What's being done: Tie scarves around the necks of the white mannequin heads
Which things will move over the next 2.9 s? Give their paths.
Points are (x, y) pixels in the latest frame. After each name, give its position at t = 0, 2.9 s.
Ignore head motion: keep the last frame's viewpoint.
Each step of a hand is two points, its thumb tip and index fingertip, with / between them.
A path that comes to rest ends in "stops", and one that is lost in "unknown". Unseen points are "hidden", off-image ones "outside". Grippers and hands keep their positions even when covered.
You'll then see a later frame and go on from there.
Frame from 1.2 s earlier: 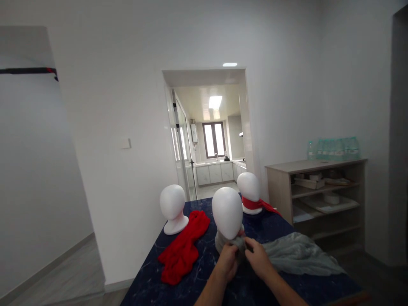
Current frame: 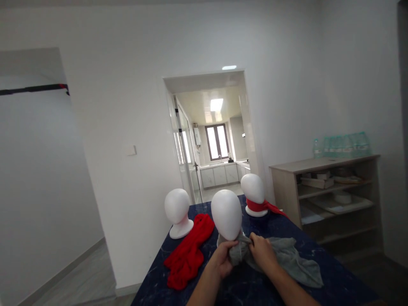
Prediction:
gray scarf: (271, 257) (246, 257)
left hand: (239, 243)/(241, 239) (237, 262)/(219, 234)
right hand: (251, 243)/(250, 245) (244, 256)/(239, 246)

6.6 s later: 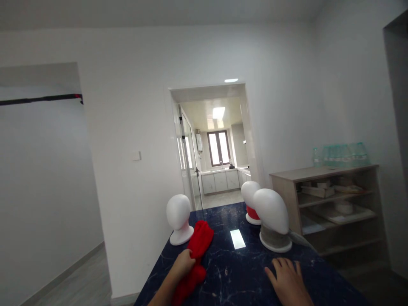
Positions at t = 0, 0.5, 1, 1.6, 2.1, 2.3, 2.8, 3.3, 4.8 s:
red scarf: (196, 255) (224, 277) (224, 279) (233, 283) (225, 278) (230, 279) (235, 278) (259, 282) (282, 244)
left hand: (200, 263)/(199, 259) (222, 302)/(225, 292) outside (218, 273)/(231, 275) (195, 286)/(199, 276) (197, 281)/(201, 274) (179, 278)/(185, 275) (178, 290)/(179, 287) (213, 235)/(213, 226)
right hand: (268, 268)/(270, 266) (260, 273)/(260, 286) (239, 281)/(230, 278) (256, 259)/(248, 257) unknown

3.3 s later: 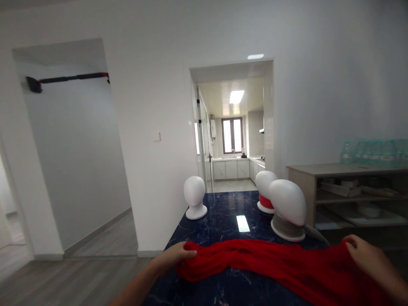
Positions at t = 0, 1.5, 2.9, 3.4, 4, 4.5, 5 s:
white mannequin head: (194, 196) (194, 196) (194, 196) (197, 192) (234, 208) (237, 216) (238, 214)
red scarf: (268, 262) (298, 234) (303, 270) (309, 265) (315, 267) (338, 268) (244, 246)
left hand: (195, 253)/(195, 251) (230, 214)/(230, 207) (197, 217)/(184, 212) (201, 204)/(189, 201) (242, 223)/(232, 216) (247, 240)/(231, 225) unknown
right hand: (340, 241)/(339, 243) (370, 244)/(371, 248) (261, 229)/(261, 240) (252, 237)/(255, 249) (257, 232)/(257, 244) (258, 235)/(259, 243) (257, 271)/(250, 260)

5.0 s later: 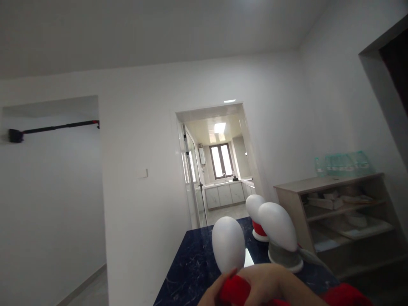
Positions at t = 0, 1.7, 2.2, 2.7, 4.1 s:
red scarf: (237, 291) (303, 285) (296, 283) (295, 288) (293, 303)
right hand: outside (241, 249)/(239, 246) (242, 255)/(241, 259) (244, 258)/(242, 260) (262, 288)/(260, 288)

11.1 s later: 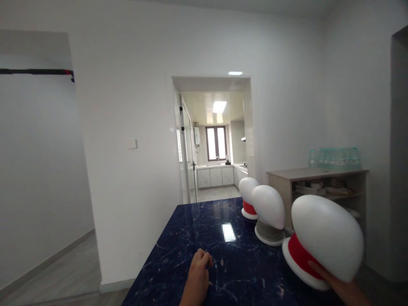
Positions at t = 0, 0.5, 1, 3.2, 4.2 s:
white mannequin head: hidden hidden (305, 242) (305, 242) (297, 220)
red scarf: hidden hidden (301, 268) (301, 268) (276, 244)
left hand: (201, 277)/(211, 269) (205, 272)/(212, 267) (208, 267)/(204, 259) (210, 271)/(209, 260) (216, 266)/(216, 257)

